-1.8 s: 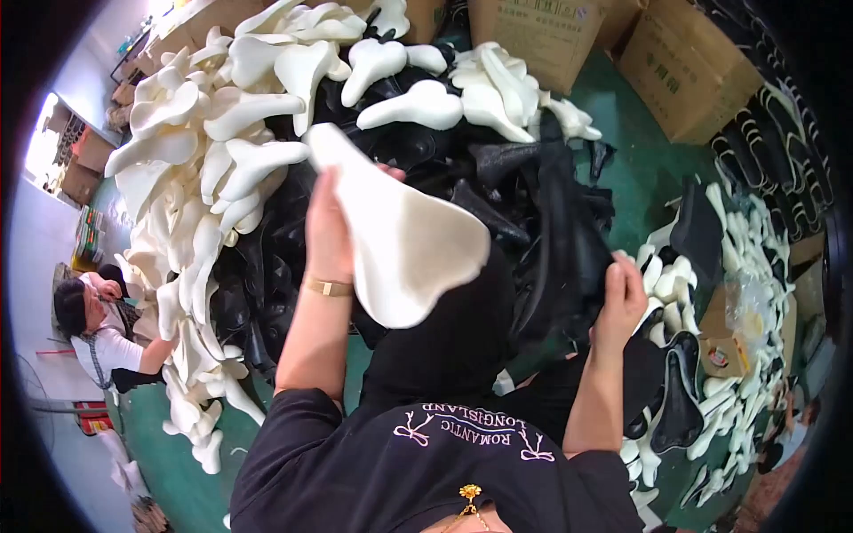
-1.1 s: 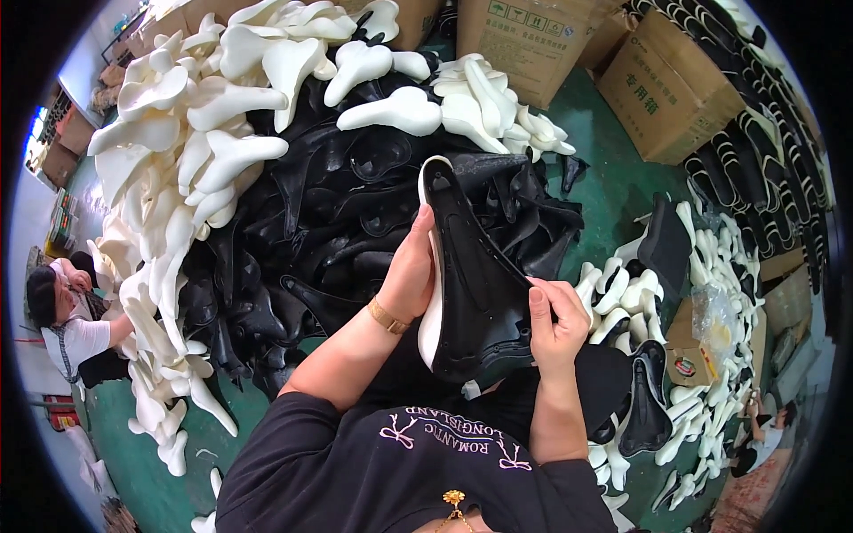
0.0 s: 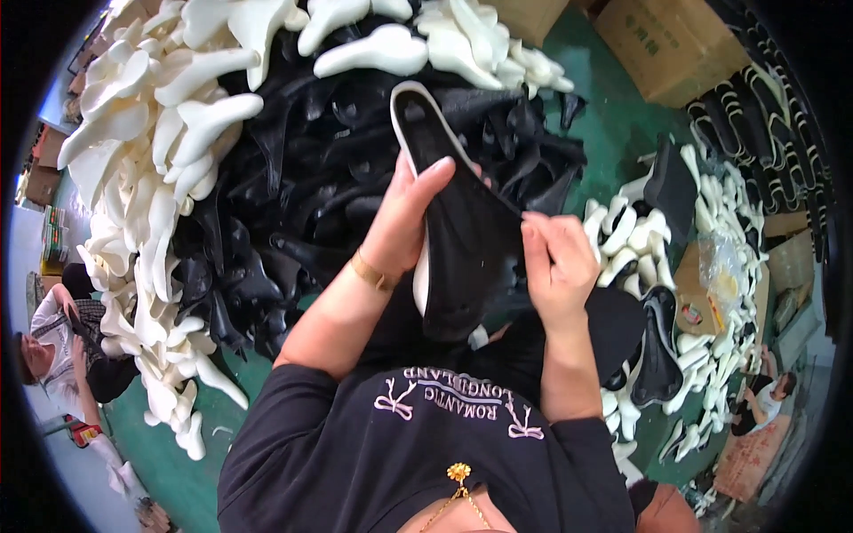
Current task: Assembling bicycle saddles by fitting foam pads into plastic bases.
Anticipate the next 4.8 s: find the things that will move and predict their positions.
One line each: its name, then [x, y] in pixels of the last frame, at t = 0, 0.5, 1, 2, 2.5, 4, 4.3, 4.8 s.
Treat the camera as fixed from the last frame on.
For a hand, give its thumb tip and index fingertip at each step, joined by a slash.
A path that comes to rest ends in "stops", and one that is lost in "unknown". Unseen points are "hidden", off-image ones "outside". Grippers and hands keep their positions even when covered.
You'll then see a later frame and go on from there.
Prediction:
white foam saddle pad: [424, 240] [417, 247] [411, 250] [606, 292] hidden hidden hidden hidden
black plastic saddle base: [462, 233] [455, 234] [446, 238] [587, 317] hidden hidden hidden hidden
white foam saddle pad: hidden hidden hidden hidden [233, 112] [442, 227] [432, 235] [432, 239]
left hand: [431, 153]/[461, 150] [443, 179]/[453, 163] [429, 184]/[440, 164] [420, 161]/[420, 137] [222, 122]/[221, 98] [432, 149]/[473, 153] [419, 151]/[461, 154] [420, 153]/[463, 156]
right hand: [529, 223]/[531, 216] [513, 216]/[520, 210] [496, 217]/[507, 204] [638, 328]/[642, 296] [674, 461]/[678, 460] [566, 237]/[568, 226] [552, 237]/[553, 230] [547, 235]/[548, 227]

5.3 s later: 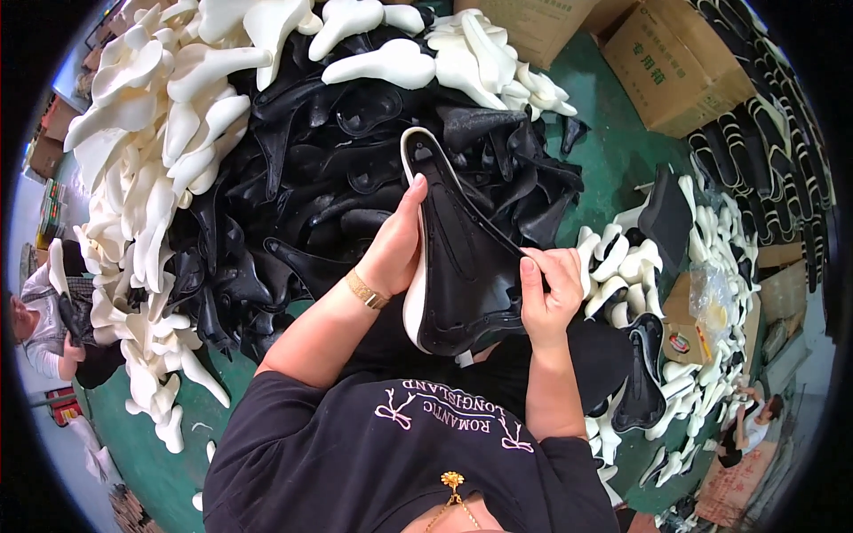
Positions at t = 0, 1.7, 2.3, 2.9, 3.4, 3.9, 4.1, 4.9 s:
white foam saddle pad: [417, 266] [612, 498] hidden hidden hidden hidden hidden hidden
black plastic saddle base: [464, 260] [611, 509] hidden hidden hidden hidden hidden hidden
white foam saddle pad: [385, 65] [389, 63] [353, 89] [366, 191] [494, 228] [493, 250] [490, 255] [497, 237]
black plastic saddle base: hidden [548, 220] [548, 220] [566, 231] [639, 242] [553, 242] [546, 242] [512, 241]
left hand: [423, 182]/[464, 192] [344, 85]/[333, 59] [278, 32]/[293, 26] [324, 136]/[338, 136] [460, 145]/[490, 157] [476, 164]/[517, 180] [472, 167]/[517, 183] [482, 194]/[487, 174]
right hand: [523, 258]/[525, 252] [652, 500]/[649, 500] [571, 250]/[567, 255] [559, 234]/[558, 234] [612, 284]/[628, 244] [520, 311]/[541, 271] [508, 307]/[529, 266] [567, 290]/[578, 260]

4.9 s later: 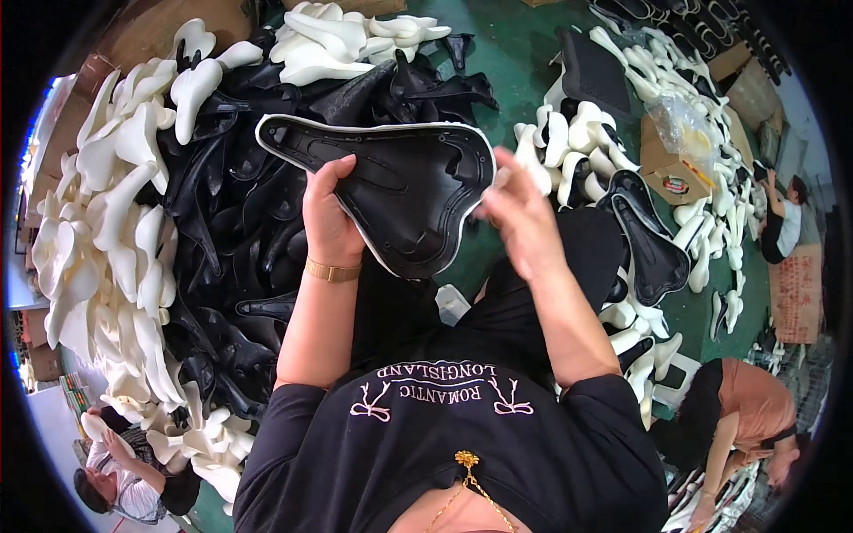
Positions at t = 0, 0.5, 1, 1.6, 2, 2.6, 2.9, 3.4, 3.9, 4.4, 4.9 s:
white foam saddle pad: [393, 191] [641, 184] hidden hidden hidden hidden hidden hidden hidden hidden hidden
black plastic saddle base: [400, 187] [627, 213] hidden hidden hidden hidden hidden hidden hidden hidden hidden
white foam saddle pad: hidden hidden hidden hidden hidden [189, 277] [202, 235] [267, 261] [343, 242] [365, 244] [358, 251]
black plastic saddle base: hidden hidden hidden [478, 175] [478, 175] [477, 171] [477, 175] [538, 138] [456, 163] [413, 230] [408, 233]
white foam saddle pad: hidden hidden hidden [114, 244] [193, 192] [199, 188] [211, 175] [176, 207] hidden hidden hidden
white foam saddle pad: hidden hidden hidden hidden hidden [159, 250] [184, 252] [177, 233] stops
white foam saddle pad: hidden hidden hidden [141, 263] [242, 264] [200, 303] stops
left hand: [350, 165]/[348, 143] [317, 141]/[332, 124] [157, 246]/[141, 261] [132, 305]/[112, 298] [235, 325]/[212, 297] [223, 282]/[211, 277] [247, 250]/[228, 243] [218, 248]/[236, 236] [272, 199]/[315, 182] [333, 179]/[364, 169] [335, 185]/[366, 176]
right hand: [480, 199]/[483, 162] [660, 229]/[655, 204] [671, 249]/[673, 245] [565, 137]/[560, 123] [468, 195]/[473, 189] [461, 200]/[467, 202] [492, 153]/[491, 155] [537, 143]/[527, 136] [486, 153]/[474, 145] [451, 207]/[448, 192] [445, 207]/[443, 192]

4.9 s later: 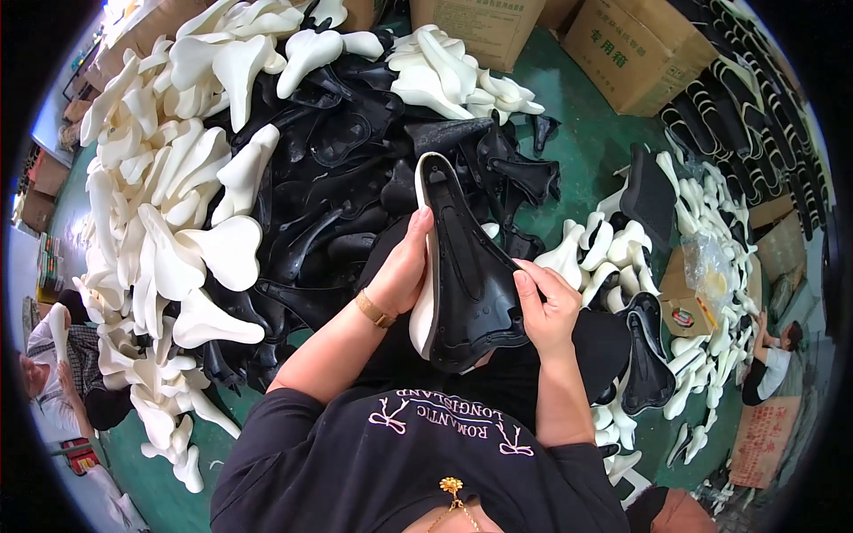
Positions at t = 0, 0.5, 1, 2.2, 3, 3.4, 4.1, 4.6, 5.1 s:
white foam saddle pad: [424, 277] [421, 277] [420, 279] [624, 510] outside hidden hidden hidden hidden
black plastic saddle base: [469, 280] [459, 277] [451, 278] [609, 518] outside hidden hidden hidden hidden
white foam saddle pad: hidden hidden hidden [494, 238] [461, 254] [534, 171] [454, 183] [447, 172] [482, 245]
black plastic saddle base: [515, 258] [515, 258] [515, 258] [515, 258] [515, 258] [515, 258] [515, 258] [487, 245] [599, 227]
left hand: [429, 211]/[455, 215] [457, 236]/[452, 209] [447, 243]/[449, 215] [498, 204]/[505, 198] [437, 235]/[443, 229] [482, 175]/[491, 161] [418, 106]/[451, 127] [401, 108]/[440, 126] [448, 173]/[483, 193]
right hand: [517, 273]/[520, 259] [505, 259]/[509, 245] [498, 264]/[508, 247] [638, 520]/[649, 508] outside [662, 350]/[670, 334] [498, 233]/[503, 239] [483, 249]/[477, 258] [609, 250]/[620, 234]

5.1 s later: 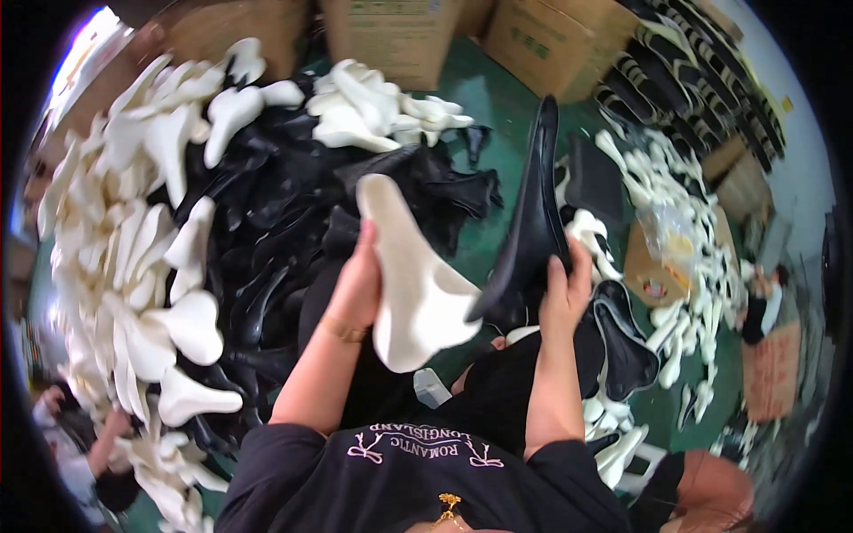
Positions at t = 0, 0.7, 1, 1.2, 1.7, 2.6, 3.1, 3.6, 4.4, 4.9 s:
white foam saddle pad: [413, 282] [395, 310] [397, 317] [394, 320] [389, 325] [646, 385] hidden hidden hidden hidden
black plastic saddle base: [529, 233] [441, 300] [428, 298] [428, 301] [424, 309] [642, 407] hidden hidden hidden hidden
white foam saddle pad: [189, 247] [189, 247] [189, 247] [189, 247] [189, 247] [189, 247] [220, 228] [276, 285] [346, 246] [323, 207]
black plastic saddle base: hidden hidden hidden hidden hidden hidden hidden [431, 217] [434, 238] [477, 210]
left hand: [363, 221]/[405, 231] [379, 235]/[426, 241] [414, 251]/[410, 233] [418, 259]/[408, 240] [404, 267]/[400, 253] [331, 246]/[326, 233] [225, 270]/[204, 255] [257, 293]/[230, 286] [352, 244]/[340, 229] [284, 184]/[310, 174]
right hand: [544, 255]/[552, 235] [482, 293]/[482, 276] [480, 288]/[475, 273] [476, 285]/[471, 271] [468, 289]/[479, 263] [683, 398]/[684, 378] [663, 442]/[664, 437] [458, 235]/[456, 228] [441, 266]/[445, 250] [502, 225]/[491, 219]

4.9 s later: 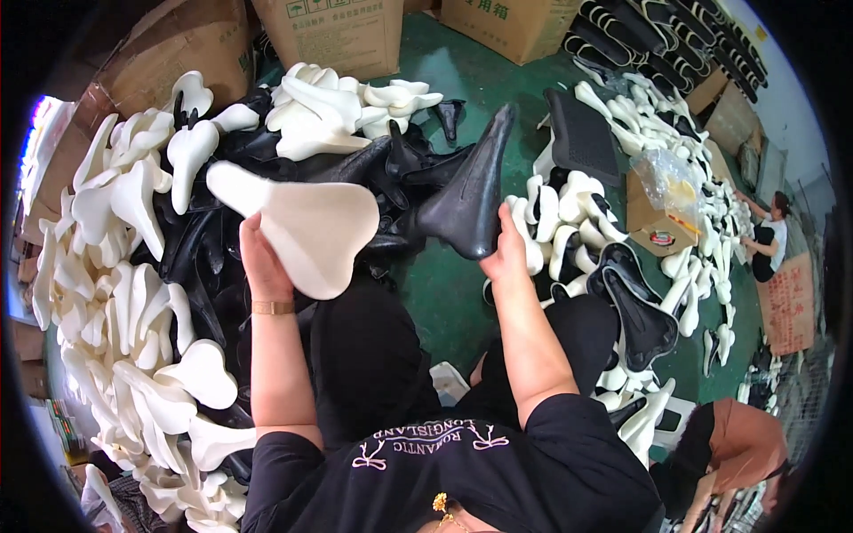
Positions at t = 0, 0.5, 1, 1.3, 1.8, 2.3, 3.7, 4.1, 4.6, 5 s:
white foam saddle pad: [304, 227] [422, 257] [431, 293] [417, 285] [423, 268] [424, 276] hidden hidden hidden hidden
black plastic saddle base: [471, 197] [557, 233] [444, 263] [445, 270] [439, 272] [436, 284] hidden hidden hidden hidden
white foam saddle pad: [200, 373] [200, 373] [200, 373] [200, 373] [200, 373] [200, 373] [227, 359] [268, 364] [243, 329] [410, 297]
black plastic saddle base: [330, 251] [330, 251] [330, 251] [330, 251] [330, 251] [330, 251] [330, 251] [375, 229] [479, 206] [458, 291]
left hand: [257, 212]/[283, 193] [354, 226]/[398, 209] [380, 239]/[422, 227] [372, 245]/[426, 229] [378, 249]/[413, 238] [379, 255]/[410, 244] [205, 375]/[209, 370] [236, 368]/[239, 366] [180, 311]/[203, 278] [338, 248]/[380, 228]
right hand: [500, 207]/[488, 202] [561, 271]/[554, 246] [472, 321]/[466, 294] [452, 324]/[444, 298] [426, 337]/[421, 316] [475, 302]/[481, 262] [403, 237]/[392, 225] [336, 269]/[334, 267] [506, 219]/[501, 204] [514, 328]/[513, 284]

